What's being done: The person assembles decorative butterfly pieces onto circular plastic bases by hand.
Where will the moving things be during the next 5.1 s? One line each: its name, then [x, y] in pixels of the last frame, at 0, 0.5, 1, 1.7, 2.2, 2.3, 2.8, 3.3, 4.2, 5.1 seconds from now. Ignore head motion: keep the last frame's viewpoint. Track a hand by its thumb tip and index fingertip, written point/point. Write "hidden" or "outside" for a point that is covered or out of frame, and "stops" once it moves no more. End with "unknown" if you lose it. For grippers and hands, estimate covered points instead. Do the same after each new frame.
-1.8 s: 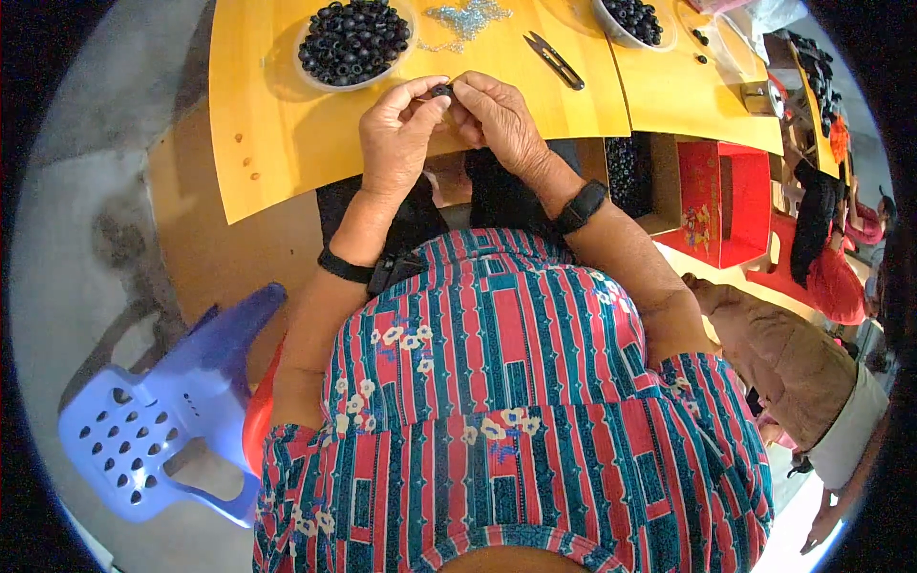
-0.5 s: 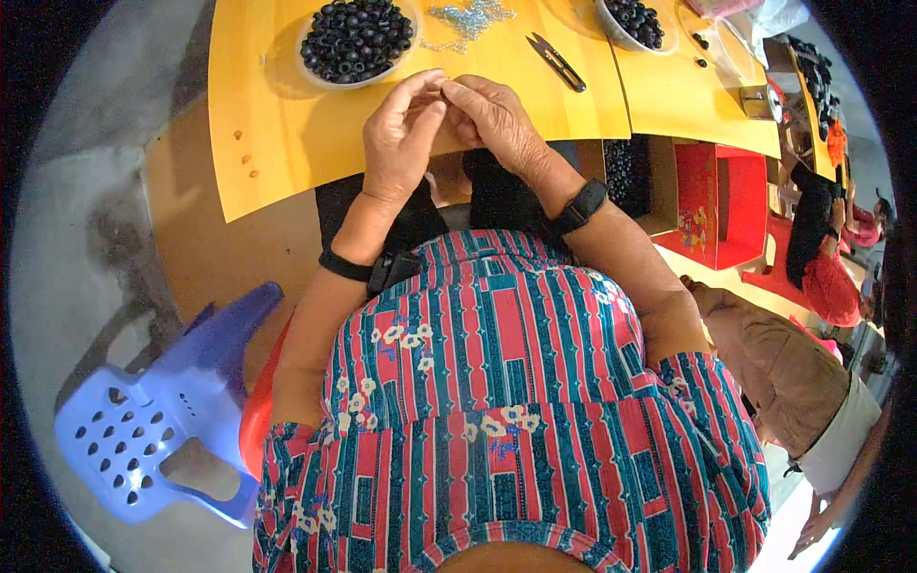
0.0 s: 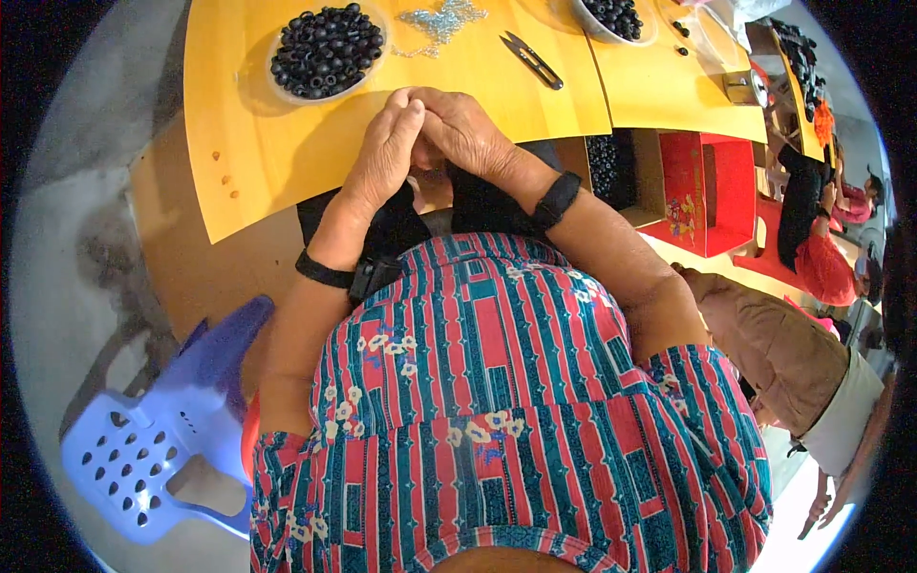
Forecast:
black plastic bead assembly: [448, 80] [481, 60] [514, 44] hidden hidden hidden hidden hidden hidden hidden
left hand: [418, 102]/[431, 95] [412, 100]/[428, 96] [411, 119]/[420, 108] [421, 123]/[433, 107] [446, 124]/[456, 107] [448, 125]/[458, 108] [446, 117]/[457, 105] [409, 104]/[435, 115] [409, 111]/[422, 115] [404, 110]/[422, 109]
right hand: [411, 111]/[405, 103] [418, 104]/[406, 101] [536, 43]/[509, 55] [461, 26]/[464, 24] [386, 40]/[373, 31] [388, 43]/[377, 31] [376, 42]/[379, 30] [433, 112]/[430, 99] [443, 110]/[437, 93] [471, 67]/[464, 46]

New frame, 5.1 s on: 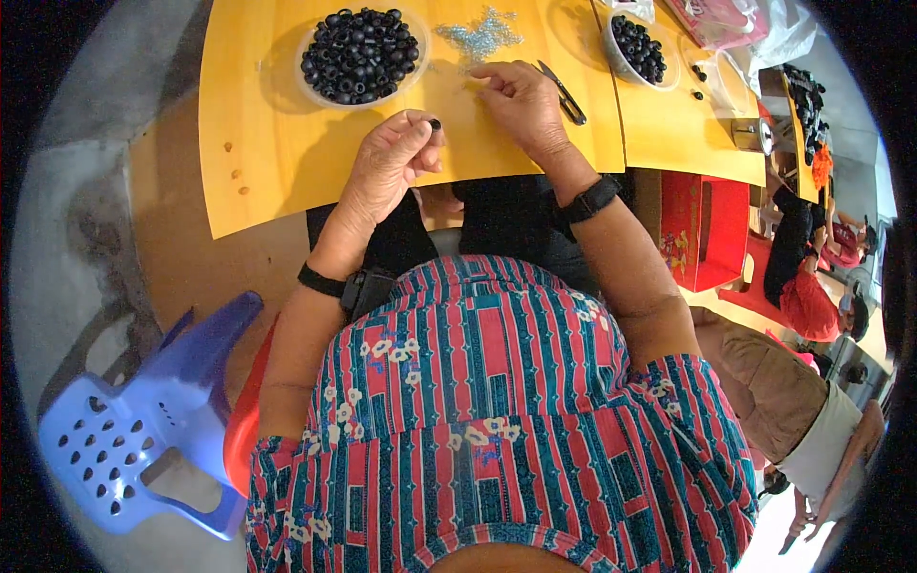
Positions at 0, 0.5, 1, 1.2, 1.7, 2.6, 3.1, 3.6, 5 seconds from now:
round black plastic base: [434, 125] [432, 124] [427, 119] [431, 120] [432, 121] [431, 126] [450, 133] [457, 135] [462, 134]
left hand: [419, 125]/[435, 126] [416, 122]/[432, 128] [413, 121]/[429, 117] [421, 126]/[430, 116] [428, 130]/[429, 117] [416, 127]/[433, 126] [440, 136]/[454, 132] [448, 142]/[462, 134] [453, 140]/[466, 134]
right hand: [483, 91]/[479, 71] [469, 104]/[467, 95] [471, 116]/[471, 104] [465, 110]/[461, 99] [444, 122]/[442, 108] [439, 135]/[430, 122] [439, 53]/[422, 59] [425, 65]/[429, 70] [431, 89]/[410, 82]

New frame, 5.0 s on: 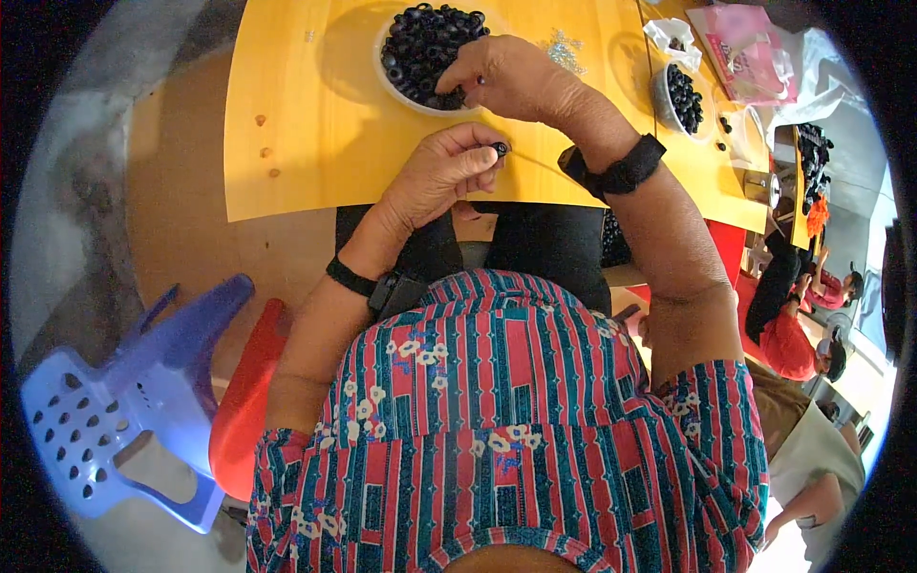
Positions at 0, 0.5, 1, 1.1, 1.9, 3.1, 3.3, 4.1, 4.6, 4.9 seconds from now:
round black plastic base: [500, 148] [501, 148] [498, 142] [499, 141] [487, 131] [489, 143] [501, 134] stops
small black plastic cap: hidden hidden hidden hidden [444, 87] [510, 148] [515, 140] [537, 117] [527, 125] [525, 127]
left hand: [491, 153]/[502, 148] [491, 149]/[502, 147] [486, 144]/[497, 130] [487, 143]/[498, 131] [478, 135]/[487, 128] [479, 143]/[491, 131] [491, 134]/[503, 126] [488, 138]/[496, 127] [497, 141]/[498, 122] [500, 143]/[501, 124]
right hand: [471, 97]/[452, 86] [465, 104]/[458, 94] [455, 126]/[451, 101] [455, 126]/[452, 102] [455, 100]/[450, 88] [515, 156]/[508, 139] [524, 147]/[516, 129] [544, 123]/[530, 105] [540, 132]/[519, 114] [537, 135]/[517, 115]

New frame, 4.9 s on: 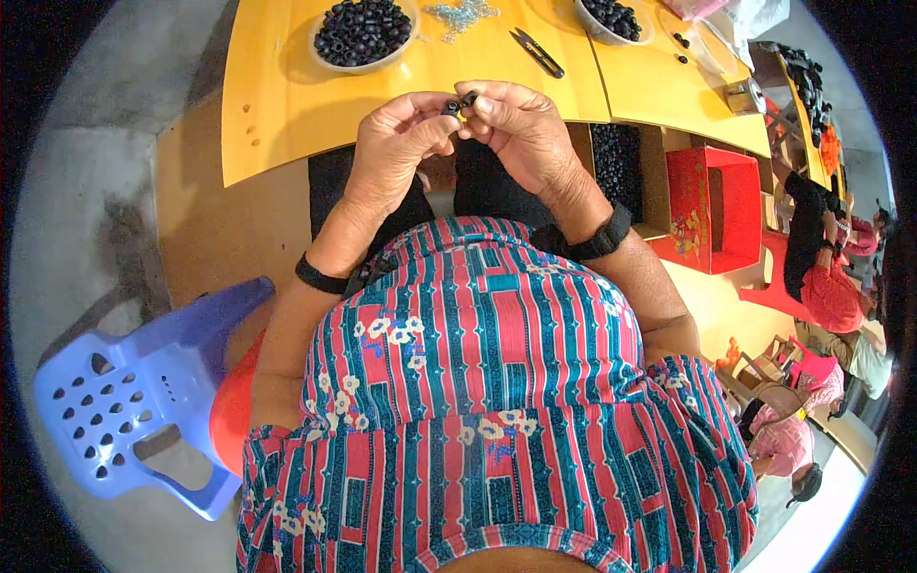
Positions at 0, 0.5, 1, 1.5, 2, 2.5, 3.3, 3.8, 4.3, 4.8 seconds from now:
small black plastic cap: [468, 99] [471, 99] [471, 101] [468, 104] [467, 109] stops
right hand: [481, 103]/[459, 91] [482, 105]/[468, 90] [481, 107]/[466, 94] [477, 109]/[461, 97] [476, 112]/[460, 101] [475, 114]/[462, 105] [468, 122]/[459, 108] [470, 117]/[458, 110] [473, 120]/[461, 111] [471, 119]/[463, 101]

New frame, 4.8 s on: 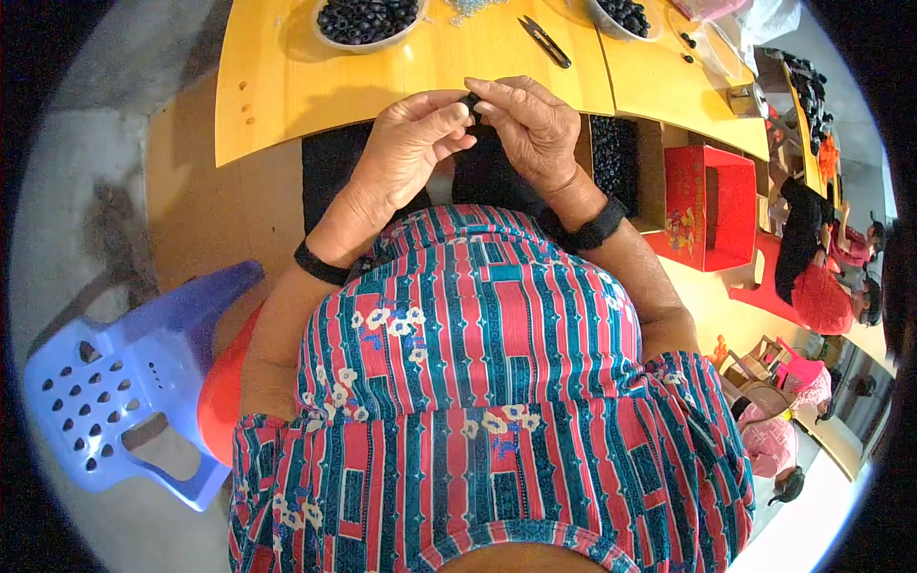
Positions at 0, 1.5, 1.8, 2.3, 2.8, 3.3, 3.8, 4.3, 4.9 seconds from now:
round black plastic base: [470, 103] [452, 94] [455, 92] [453, 91] [455, 89] [458, 94] [458, 96] [455, 96] [450, 95]
left hand: [453, 110]/[466, 96] [451, 108]/[448, 86] [456, 109]/[452, 88] [455, 104]/[451, 85] [458, 102]/[453, 84] [460, 108]/[452, 86] [459, 109]/[454, 87] [449, 107]/[453, 87] [444, 105]/[446, 84]
right hand: [480, 105]/[474, 86] [476, 98]/[476, 86] [475, 98]/[474, 88] [472, 96]/[470, 89] [480, 85]/[470, 82] [482, 88]/[460, 105] [480, 91]/[464, 112] [461, 106]/[457, 101] [460, 102]/[447, 103]

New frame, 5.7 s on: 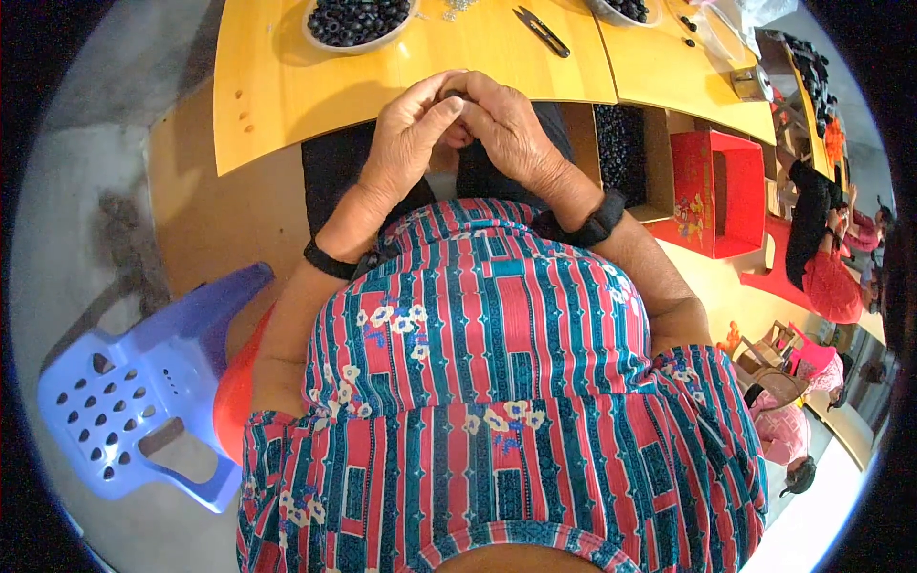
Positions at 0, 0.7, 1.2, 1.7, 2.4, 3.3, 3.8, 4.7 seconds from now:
left hand: [458, 100]/[465, 83] [451, 100]/[460, 83] [454, 105]/[454, 87] [443, 98]/[447, 88] [454, 108]/[449, 85] [450, 110]/[452, 100] [447, 105]/[448, 92] [438, 106]/[438, 96]
right hand: [459, 102]/[450, 93] [471, 84]/[463, 110] [482, 85]/[468, 105] [474, 81]/[452, 95] [471, 80]/[460, 101] [457, 103]/[440, 91] [463, 92]/[449, 84] [455, 96]/[447, 92]

